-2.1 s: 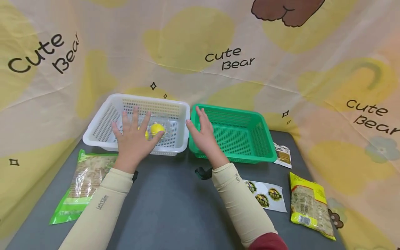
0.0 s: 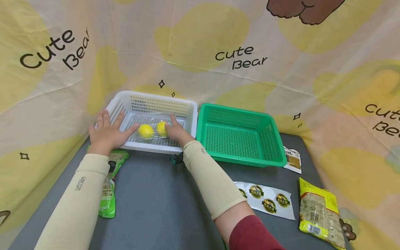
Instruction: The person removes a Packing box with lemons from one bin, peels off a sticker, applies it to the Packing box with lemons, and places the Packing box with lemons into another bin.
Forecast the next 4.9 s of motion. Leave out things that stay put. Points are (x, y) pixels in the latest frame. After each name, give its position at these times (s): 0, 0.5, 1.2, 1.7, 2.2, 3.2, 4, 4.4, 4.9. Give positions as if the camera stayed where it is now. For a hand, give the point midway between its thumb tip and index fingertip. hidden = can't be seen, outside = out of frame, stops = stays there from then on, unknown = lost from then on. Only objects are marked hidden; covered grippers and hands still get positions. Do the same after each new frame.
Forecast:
clear plastic box of lemons: (154, 129) (154, 128) (157, 124) (160, 115) (164, 110) (199, 156) (195, 183) (190, 180) (189, 180)
right hand: (166, 118) (168, 116) (173, 116) (177, 110) (182, 106) (221, 154) (215, 181) (209, 178) (207, 177)

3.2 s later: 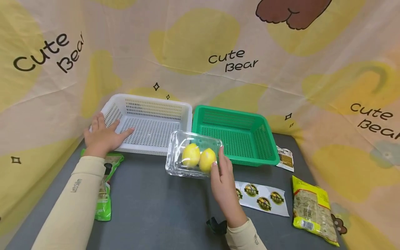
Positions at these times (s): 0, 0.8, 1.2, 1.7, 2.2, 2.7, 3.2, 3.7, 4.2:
clear plastic box of lemons: (194, 155) (191, 182) (186, 181) stops
left hand: (122, 123) (122, 124) (122, 123) (122, 121) (118, 118) (178, 120) (271, 208) (254, 200) (252, 200)
right hand: (215, 153) (211, 181) (205, 178) (202, 177) (260, 189) (264, 200) stops

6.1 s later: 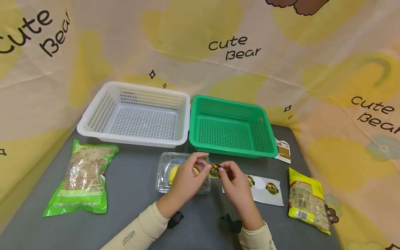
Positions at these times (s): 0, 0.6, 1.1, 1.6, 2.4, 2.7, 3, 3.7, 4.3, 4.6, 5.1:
round black and gold sticker: (214, 170) (188, 172) stops
left hand: (207, 161) (181, 168) (180, 169) (179, 169) (177, 168) (176, 167) (176, 167) stops
right hand: (217, 169) (188, 169) (187, 170) (186, 171) (180, 180) (178, 182) (178, 184) (179, 187) (186, 195) (188, 196) (198, 196)

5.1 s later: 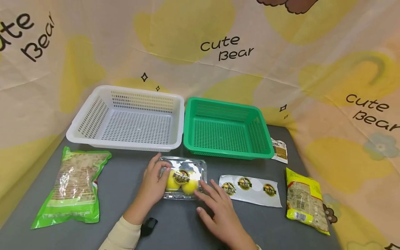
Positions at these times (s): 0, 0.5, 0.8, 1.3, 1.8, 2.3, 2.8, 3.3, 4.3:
clear plastic box of lemons: (181, 178) (181, 178) (181, 178) (181, 178) (182, 176) (182, 176) (183, 177) (187, 177) (222, 131)
round black and gold sticker: (181, 177) (181, 177) (181, 177) (181, 177) (182, 174) (182, 175) (184, 177) (189, 177) (227, 129)
left hand: (168, 169) (171, 170) (171, 170) (171, 171) (172, 172) (172, 173) (174, 178) (176, 176) (221, 124)
right hand: (193, 201) (219, 181) (251, 147) (253, 130) stops

